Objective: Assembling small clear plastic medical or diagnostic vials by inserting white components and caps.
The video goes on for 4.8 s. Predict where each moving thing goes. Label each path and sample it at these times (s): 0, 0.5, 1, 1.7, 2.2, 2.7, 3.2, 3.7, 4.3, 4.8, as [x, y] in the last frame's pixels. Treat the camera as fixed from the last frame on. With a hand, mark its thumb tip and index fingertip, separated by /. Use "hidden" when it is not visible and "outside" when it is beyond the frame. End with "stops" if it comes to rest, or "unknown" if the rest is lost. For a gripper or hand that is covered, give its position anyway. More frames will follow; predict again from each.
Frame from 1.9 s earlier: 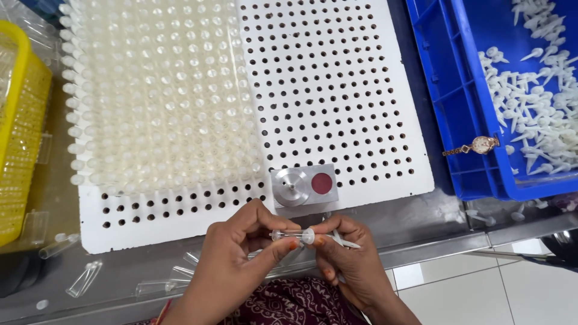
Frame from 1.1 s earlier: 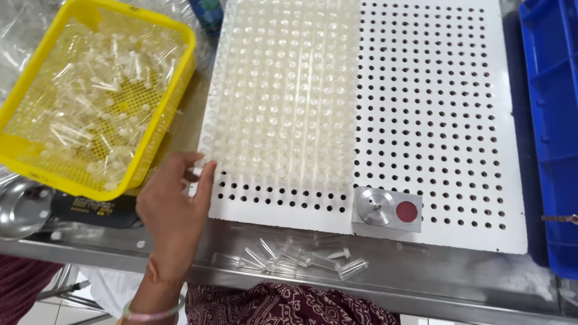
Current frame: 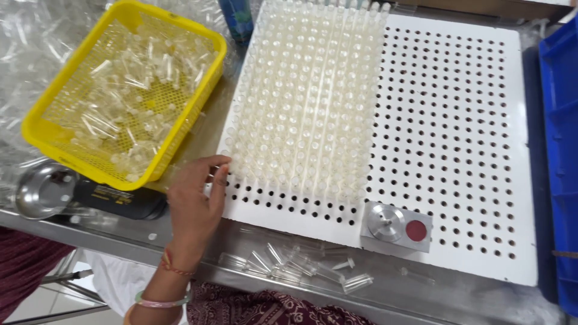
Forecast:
clear plastic vial: hidden hidden hidden [356, 249] [440, 246] [398, 267] [372, 271] [209, 175] hidden hidden
white pointed cap: hidden hidden hidden hidden [440, 298] [404, 288] [385, 285] hidden hidden hidden
handful of white pointed caps: hidden hidden hidden hidden outside [437, 312] [414, 309] [400, 303] [457, 306] outside
left hand: [225, 167]/[223, 160] [289, 216]/[289, 212] [339, 265]/[330, 257] [355, 245]/[359, 236] [435, 254]/[447, 241] [401, 263]/[394, 260] [367, 274]/[362, 263] [219, 174]/[206, 171] [241, 187]/[236, 180] [418, 274]/[421, 259]

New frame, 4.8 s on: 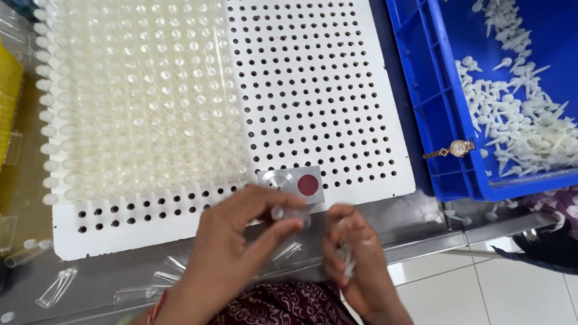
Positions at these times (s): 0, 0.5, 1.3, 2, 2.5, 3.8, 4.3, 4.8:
clear plastic vial: [290, 216] [327, 180] [308, 237] [290, 235] [252, 183] hidden hidden hidden
clear plastic vial: hidden hidden hidden hidden hidden [329, 195] [320, 181] [305, 218]
white pointed cap: hidden [349, 220] [312, 230] [307, 231] hidden hidden hidden hidden
white pointed cap: hidden hidden hidden hidden hidden [352, 205] [346, 206] [318, 219]
handful of white pointed caps: [346, 258] [361, 247] [324, 255] [320, 261] [355, 239] [357, 236] [349, 229] [347, 223]
left hand: [301, 227]/[302, 210] [329, 189]/[334, 173] [310, 254]/[302, 242] [289, 239]/[284, 225] [259, 198]/[252, 183] [339, 199]/[332, 184] [325, 189]/[324, 175] [310, 220]/[297, 211]
right hand: [331, 233]/[319, 225] [362, 216]/[342, 207] [320, 218]/[299, 207] [315, 221]/[296, 205] [366, 208]/[347, 214] [363, 207]/[344, 198] [360, 205]/[347, 209] [325, 220]/[325, 218]

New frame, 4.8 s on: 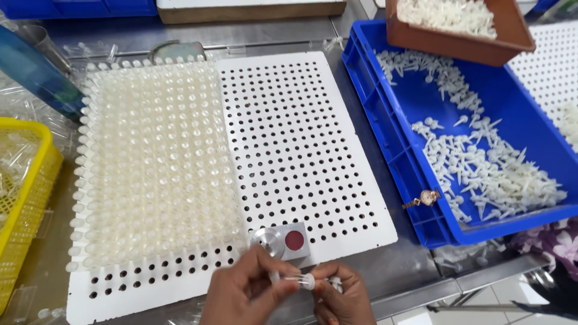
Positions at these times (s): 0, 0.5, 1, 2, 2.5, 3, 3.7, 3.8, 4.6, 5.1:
clear plastic vial: [288, 279] [175, 237] [214, 251] hidden hidden hidden hidden hidden hidden hidden
clear plastic vial: hidden hidden hidden hidden hidden hidden hidden hidden [293, 247] [276, 281]
white pointed cap: [308, 282] [206, 228] hidden hidden hidden hidden hidden hidden hidden hidden
white pointed cap: hidden hidden [321, 264] [331, 262] [341, 256] [391, 246] [381, 246] [375, 248] [318, 272] [293, 291]
handful of white pointed caps: [335, 284] [338, 277] [324, 289] [335, 285] [337, 279] [379, 263] [374, 267] [370, 270] [345, 284] [326, 295]
left hand: [292, 280]/[282, 273] [198, 241]/[191, 236] [219, 265]/[214, 254] outside/[241, 306] outside/[301, 315] [325, 320]/[326, 302] [323, 313]/[312, 306] [308, 289]/[304, 286] [302, 256]/[294, 244] [284, 282]/[275, 276]
right hand: [314, 282]/[315, 280] [347, 249]/[339, 250] [332, 265]/[319, 257] [341, 261]/[327, 253] [349, 256]/[338, 249] [400, 249]/[394, 242] [388, 252]/[385, 240] [379, 255]/[377, 240] [326, 276]/[324, 271] [305, 289]/[302, 287]

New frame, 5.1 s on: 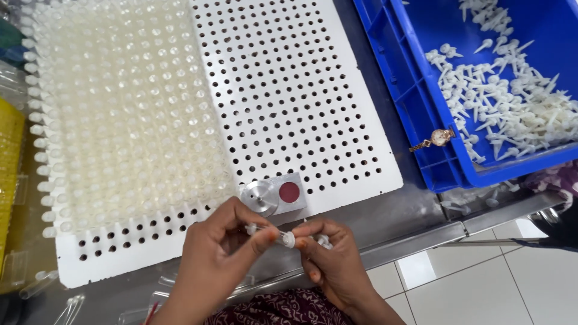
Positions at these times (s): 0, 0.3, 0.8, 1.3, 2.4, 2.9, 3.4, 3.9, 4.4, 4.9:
clear plastic vial: [266, 233] [265, 248] [162, 227] hidden hidden hidden hidden hidden hidden hidden
clear plastic vial: hidden hidden hidden hidden [285, 198] [272, 236] [164, 221] hidden hidden hidden
white pointed cap: hidden hidden hidden [341, 236] [316, 223] [292, 234] hidden hidden hidden hidden
handful of white pointed caps: [323, 242] [316, 244] [326, 245] [326, 237] [344, 235] [330, 236] [337, 223] [330, 234] [344, 246] [340, 247]
left hand: [274, 234]/[265, 227] [273, 251]/[257, 244] [177, 222]/[161, 214] [240, 286]/[240, 274] [291, 203]/[285, 192] [279, 243]/[269, 234] [177, 222]/[163, 217] [203, 237]/[189, 222] [254, 270]/[255, 254] [294, 200]/[296, 187]
right hand: [300, 237]/[298, 235] [296, 242]/[293, 240] [327, 226]/[313, 221] [342, 215]/[327, 212] [321, 228]/[316, 218] [303, 239]/[303, 234] [345, 211]/[333, 192] [340, 221]/[328, 205] [341, 228]/[332, 204] [347, 217]/[332, 212]

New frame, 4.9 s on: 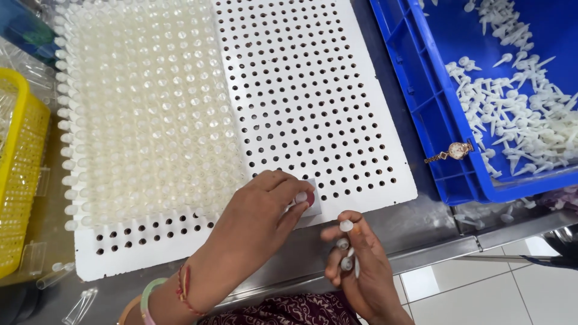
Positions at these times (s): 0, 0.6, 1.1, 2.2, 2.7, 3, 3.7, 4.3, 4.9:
clear plastic vial: [301, 198] [288, 235] [113, 225] hidden hidden hidden hidden hidden hidden
clear plastic vial: hidden hidden hidden hidden hidden hidden [304, 199] [276, 253] [141, 238]
white pointed cap: [346, 226] [308, 239] [145, 214] hidden hidden hidden hidden hidden hidden
white pointed cap: hidden hidden hidden [335, 240] [342, 229] [344, 223] [328, 222] [297, 249] hidden
handful of white pointed caps: [348, 256] [344, 246] [335, 257] [338, 258] [351, 258] [351, 254] [356, 240] [337, 246] [320, 259]
left hand: [305, 207]/[308, 193] [291, 237]/[284, 236] [135, 223]/[122, 217] [229, 283]/[226, 272] [234, 279]/[241, 263] [230, 282]/[244, 260] [308, 209]/[309, 194] [283, 261]/[276, 250] [157, 237]/[142, 232]
right hand: [356, 227]/[341, 220] [319, 240]/[316, 236] [331, 248]/[321, 224] [347, 229]/[327, 229] [353, 226]/[337, 221] [348, 229]/[338, 215] [335, 227]/[332, 221] [307, 249]/[306, 247] [325, 243]/[316, 227]

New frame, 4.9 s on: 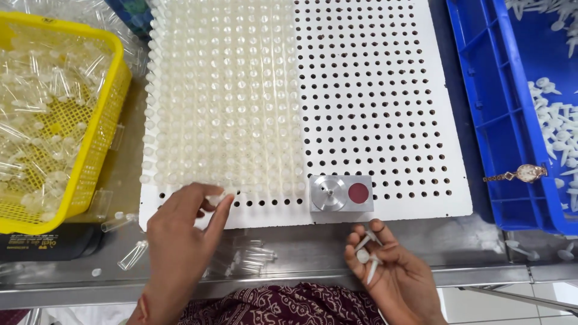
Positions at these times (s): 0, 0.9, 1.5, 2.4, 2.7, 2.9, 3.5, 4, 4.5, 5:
clear plastic vial: hidden hidden [382, 211] [377, 194] [360, 223] [356, 241] [331, 248] [305, 258] [238, 219] [214, 179]
white pointed cap: [363, 256] [374, 242] [400, 242] [391, 226] [369, 235] [364, 241] [348, 248] [327, 263] hidden hidden
handful of white pointed caps: [371, 255] [373, 265] [384, 262] [399, 257] [397, 252] [395, 248] [365, 271] [355, 265] [345, 260] [337, 256]
left hand: [229, 200]/[217, 192] [288, 261]/[290, 243] [378, 222]/[377, 205] [382, 201]/[380, 190] [364, 226]/[357, 222] [359, 249]/[354, 234] [335, 258]/[328, 250] [309, 268]/[302, 260] [252, 226]/[249, 218] [224, 185]/[215, 171]
right hand: [379, 241]/[372, 223] [389, 235]/[373, 221] [417, 232]/[399, 242] [401, 229]/[395, 226] [380, 239]/[376, 234] [376, 241]/[372, 236] [354, 247]/[349, 244] [335, 258]/[331, 256] [340, 254]/[330, 263] [340, 258]/[343, 244]

